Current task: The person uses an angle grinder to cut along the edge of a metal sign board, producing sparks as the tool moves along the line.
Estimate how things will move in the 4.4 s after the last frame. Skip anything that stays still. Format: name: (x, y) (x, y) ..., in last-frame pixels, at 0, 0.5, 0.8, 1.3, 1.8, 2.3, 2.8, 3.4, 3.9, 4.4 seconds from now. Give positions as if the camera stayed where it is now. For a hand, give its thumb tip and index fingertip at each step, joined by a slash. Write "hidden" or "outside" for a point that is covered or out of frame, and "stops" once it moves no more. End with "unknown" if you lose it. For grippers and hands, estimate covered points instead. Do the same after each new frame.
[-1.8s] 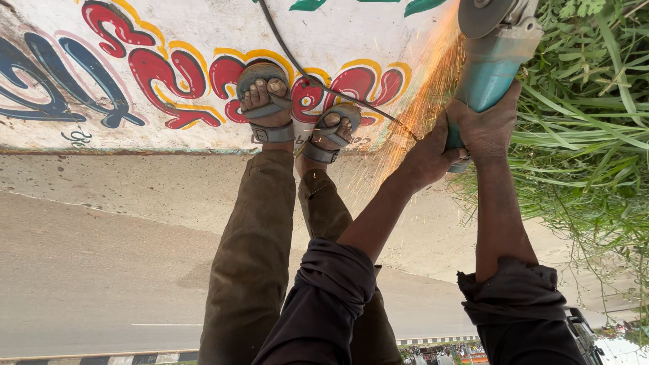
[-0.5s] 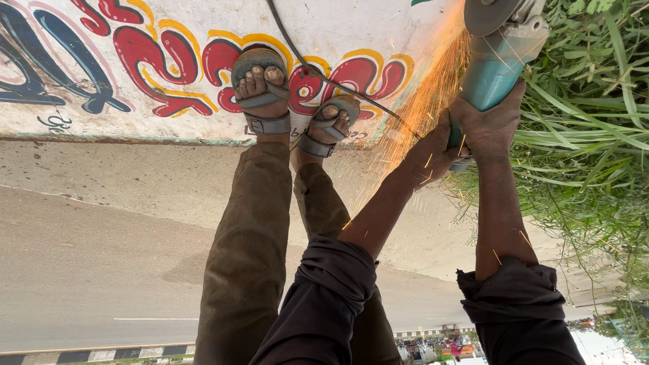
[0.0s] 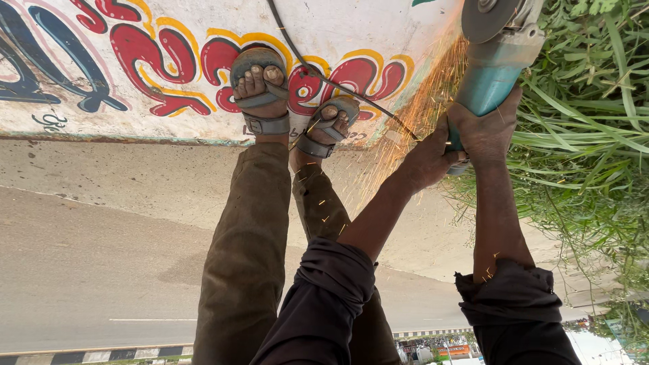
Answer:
teal corded angle grinder: (491, 71) (493, 70) (498, 67) (497, 63) (499, 62) (498, 63) (512, 47) (518, 37) (506, 52) (488, 80)
left hand: (464, 157)/(443, 112) (467, 155)/(445, 109) (469, 151)/(447, 106) (470, 151)/(451, 117) (473, 147)/(452, 108) (471, 150)/(451, 110) (478, 136)/(457, 104) (456, 144)/(460, 135) (462, 149)/(463, 127) (463, 165)/(439, 126)
right hand: (454, 107)/(499, 84) (454, 106)/(498, 84) (458, 103)/(502, 83) (460, 99)/(504, 76) (462, 95)/(508, 69) (461, 97)/(504, 76) (473, 81)/(519, 60) (477, 77)/(525, 52) (463, 87)/(517, 65) (452, 114)/(499, 95)

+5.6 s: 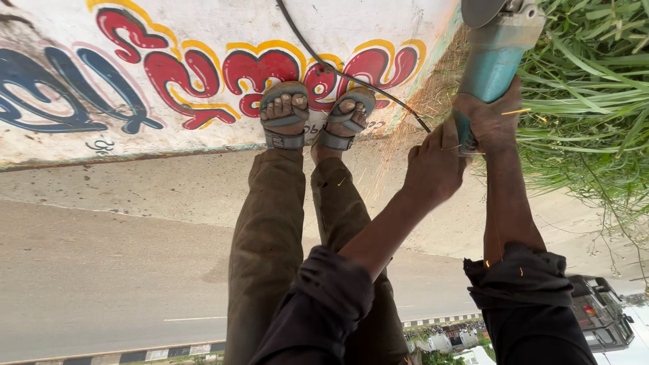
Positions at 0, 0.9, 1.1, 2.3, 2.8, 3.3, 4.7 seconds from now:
teal corded angle grinder: (493, 57) (484, 20) (495, 53) (484, 72) (485, 62) (481, 67) (473, 70)
left hand: (467, 159)/(444, 119) (501, 189)/(500, 126) (497, 204)/(491, 147) (497, 204)/(479, 148) (495, 203)/(475, 148) (493, 204)/(472, 149) (491, 206)/(470, 152)
right hand: (457, 94)/(493, 71) (449, 102)/(484, 81) (454, 95)/(488, 74) (446, 103)/(477, 86) (451, 98)/(485, 80) (447, 103)/(480, 85) (440, 105)/(474, 84)

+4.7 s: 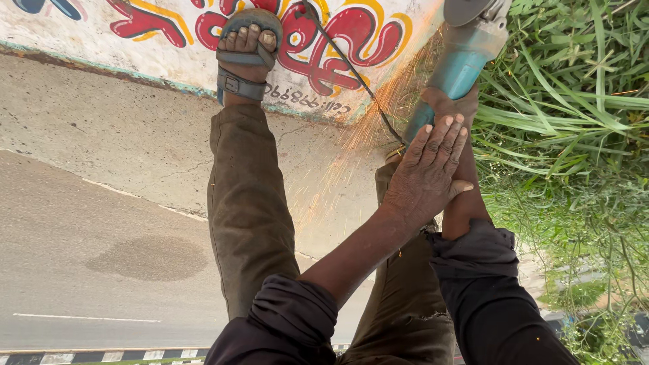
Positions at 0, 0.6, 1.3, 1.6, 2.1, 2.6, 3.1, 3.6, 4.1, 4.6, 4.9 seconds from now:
teal corded angle grinder: (462, 61) (463, 63) (467, 58) (472, 54) (483, 43) (485, 44) (474, 55) (472, 60) (462, 71) (449, 77) (455, 73)
left hand: (470, 188)/(462, 127) (471, 188)/(461, 127) (471, 190)/(460, 131) (472, 190)/(459, 130) (474, 188)/(459, 132) (477, 191)/(462, 131) (476, 193)/(464, 132) (478, 193)/(462, 132) (477, 193)/(462, 131) (476, 193)/(458, 133) (473, 198)/(452, 139)
right hand: (427, 89)/(458, 78) (427, 91)/(457, 83) (432, 90)/(463, 78) (435, 84)/(467, 71) (447, 69)/(474, 58) (446, 72)/(474, 62) (439, 82)/(470, 75) (443, 72)/(468, 70) (431, 99)/(456, 94) (418, 120)/(442, 113) (424, 102)/(448, 93)

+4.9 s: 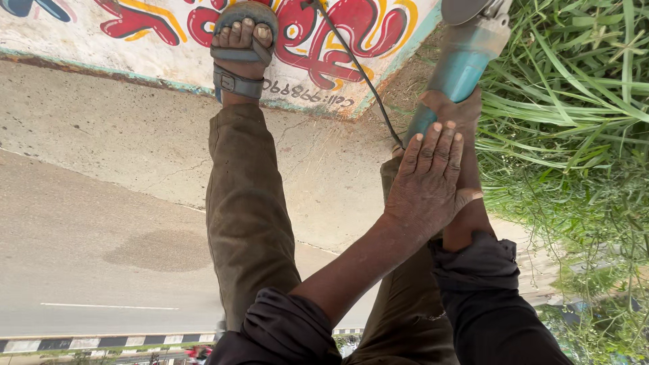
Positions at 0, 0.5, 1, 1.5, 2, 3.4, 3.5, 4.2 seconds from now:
teal corded angle grinder: (460, 63) (461, 71) (451, 68) (460, 60) (458, 66) (468, 58) (462, 65) (444, 79)
right hand: (428, 95)/(453, 85) (427, 100)/(454, 86) (423, 105)/(449, 94) (424, 103)/(448, 94) (424, 95)/(449, 90) (433, 84)/(464, 70) (431, 94)/(460, 81) (411, 141)/(438, 134)

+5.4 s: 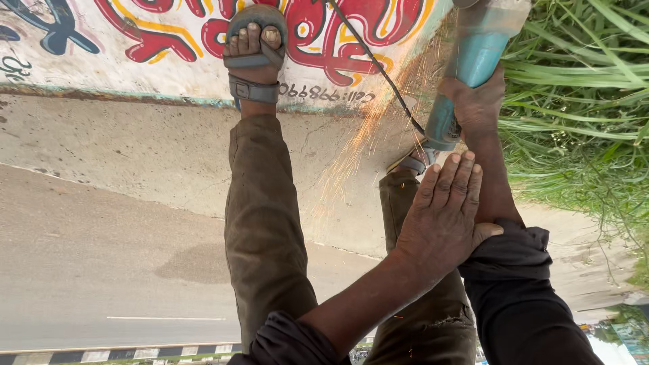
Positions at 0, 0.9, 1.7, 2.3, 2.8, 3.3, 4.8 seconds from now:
teal corded angle grinder: (479, 47) (477, 50) (472, 53) (479, 48) (478, 48) (482, 39) (483, 33)

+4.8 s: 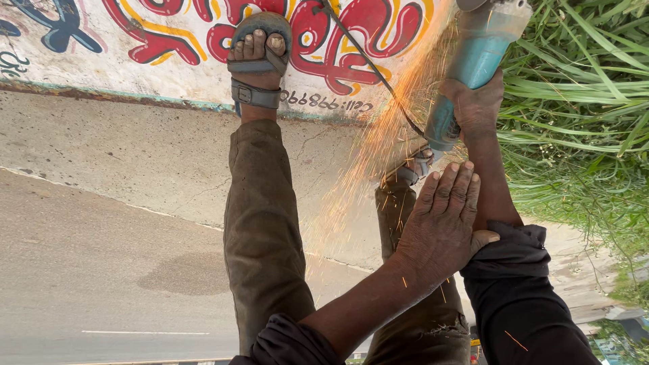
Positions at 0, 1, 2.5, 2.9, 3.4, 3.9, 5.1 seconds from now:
teal corded angle grinder: (481, 49) (484, 43) (484, 48) (490, 41) (471, 69) (475, 60) (473, 67)
right hand: (444, 83)/(474, 64) (448, 76)/(477, 58) (445, 81)/(477, 62) (459, 72)/(484, 59) (438, 98)/(460, 83) (440, 92)/(469, 77) (440, 99)/(464, 83)

